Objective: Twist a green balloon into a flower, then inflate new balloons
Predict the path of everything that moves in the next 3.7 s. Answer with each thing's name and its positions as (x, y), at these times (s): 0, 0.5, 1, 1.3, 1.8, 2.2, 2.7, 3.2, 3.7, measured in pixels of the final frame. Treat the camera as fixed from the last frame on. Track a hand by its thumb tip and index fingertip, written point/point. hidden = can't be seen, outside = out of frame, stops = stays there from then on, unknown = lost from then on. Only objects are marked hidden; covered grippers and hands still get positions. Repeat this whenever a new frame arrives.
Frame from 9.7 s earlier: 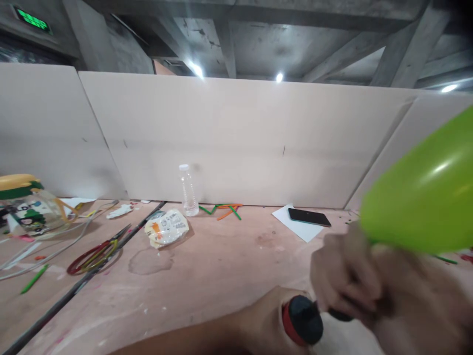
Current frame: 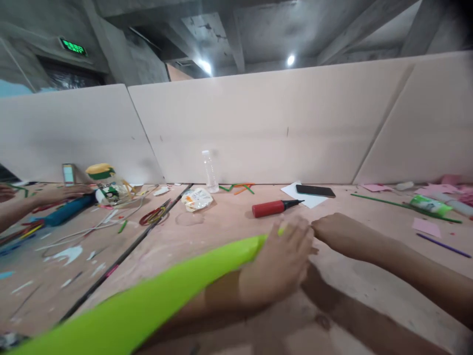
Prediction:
long green balloon: (129, 311) (149, 261) (153, 238) (160, 243) (160, 236) (140, 247) (207, 217) (207, 227) (217, 240)
left hand: (310, 269)/(311, 242) (288, 260)/(283, 245) (283, 258)/(278, 243) (280, 253)/(278, 247) (279, 246)/(277, 250) (280, 249)/(276, 253) (275, 238)/(266, 245) (278, 240)/(270, 245) (282, 243)/(271, 245)
right hand: (317, 233)/(316, 242) (310, 253)/(311, 265) (321, 256)/(322, 268) (319, 257)/(327, 269) (305, 256)/(308, 255) (283, 240)/(293, 254) (294, 230)/(302, 245) (289, 237)/(300, 252) (289, 238)/(300, 251)

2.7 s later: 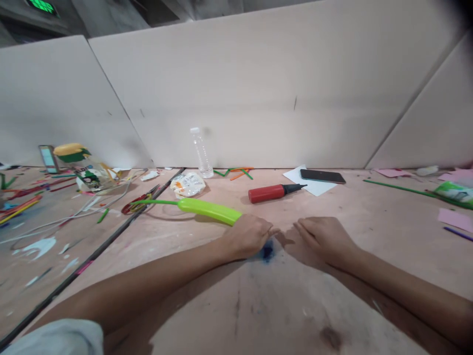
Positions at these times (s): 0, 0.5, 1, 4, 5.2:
long green balloon: (196, 206) (196, 218) (208, 233) (376, 218) (365, 168)
left hand: (275, 230)/(264, 237) (278, 233)/(269, 237) (283, 236)/(269, 238) (329, 215)/(313, 199) (291, 198)/(295, 201)
right hand: (297, 222)/(306, 238) (291, 230)/(303, 245) (292, 231)/(303, 245) (344, 183)/(351, 164) (339, 172)/(316, 166)

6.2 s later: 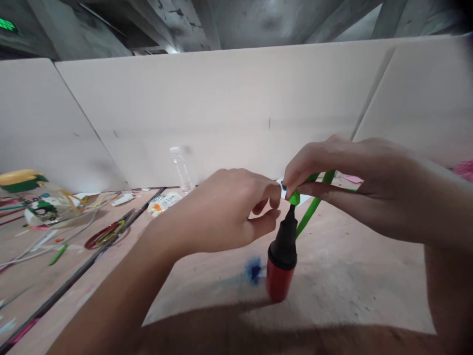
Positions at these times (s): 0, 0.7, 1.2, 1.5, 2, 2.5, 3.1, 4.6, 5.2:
long green balloon: (319, 194) (329, 195) (336, 191) (334, 191) (334, 189) (332, 192) (337, 187) (330, 184) (327, 181)
left hand: (268, 215)/(269, 219) (262, 184)/(266, 199) (286, 193)/(295, 209) (295, 207)/(302, 219) (284, 200)/(293, 209) (293, 199)/(308, 210) (300, 214)/(305, 214) (305, 213)/(303, 225) (301, 212)/(304, 225)
right hand: (310, 193)/(290, 194) (304, 200)/(286, 198) (301, 200)/(297, 198) (300, 204)/(291, 198) (309, 200)/(297, 203) (301, 203)/(293, 206) (306, 191)/(296, 196) (305, 182)/(297, 193) (304, 187)/(293, 197)

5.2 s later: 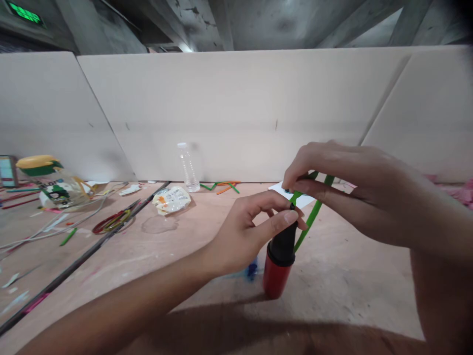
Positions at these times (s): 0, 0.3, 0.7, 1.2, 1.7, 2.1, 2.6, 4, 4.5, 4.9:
long green balloon: (327, 184) (326, 186) (329, 185) (326, 188) (320, 190) (296, 244) (265, 213) (242, 208) (238, 207) (238, 214)
red and black hand pump: (279, 258) (279, 259) (280, 258) (279, 258) (279, 258) (274, 256) (250, 219) (253, 205) stops
left hand: (300, 212)/(302, 225) (300, 212)/(301, 225) (301, 215)/(303, 224) (299, 222)/(303, 208) (297, 209)/(303, 216) (288, 209)/(281, 218) (262, 182)/(255, 190) (248, 185)/(253, 189) (251, 180)/(253, 185) (250, 182)/(251, 191)
right hand: (304, 188)/(293, 197) (303, 190)/(292, 198) (303, 190)/(293, 198) (300, 192)/(288, 198) (296, 199)/(285, 206) (309, 169)/(303, 172) (269, 211)/(265, 205) (270, 184)/(267, 186) (268, 186)/(266, 189) (270, 185)/(268, 193)

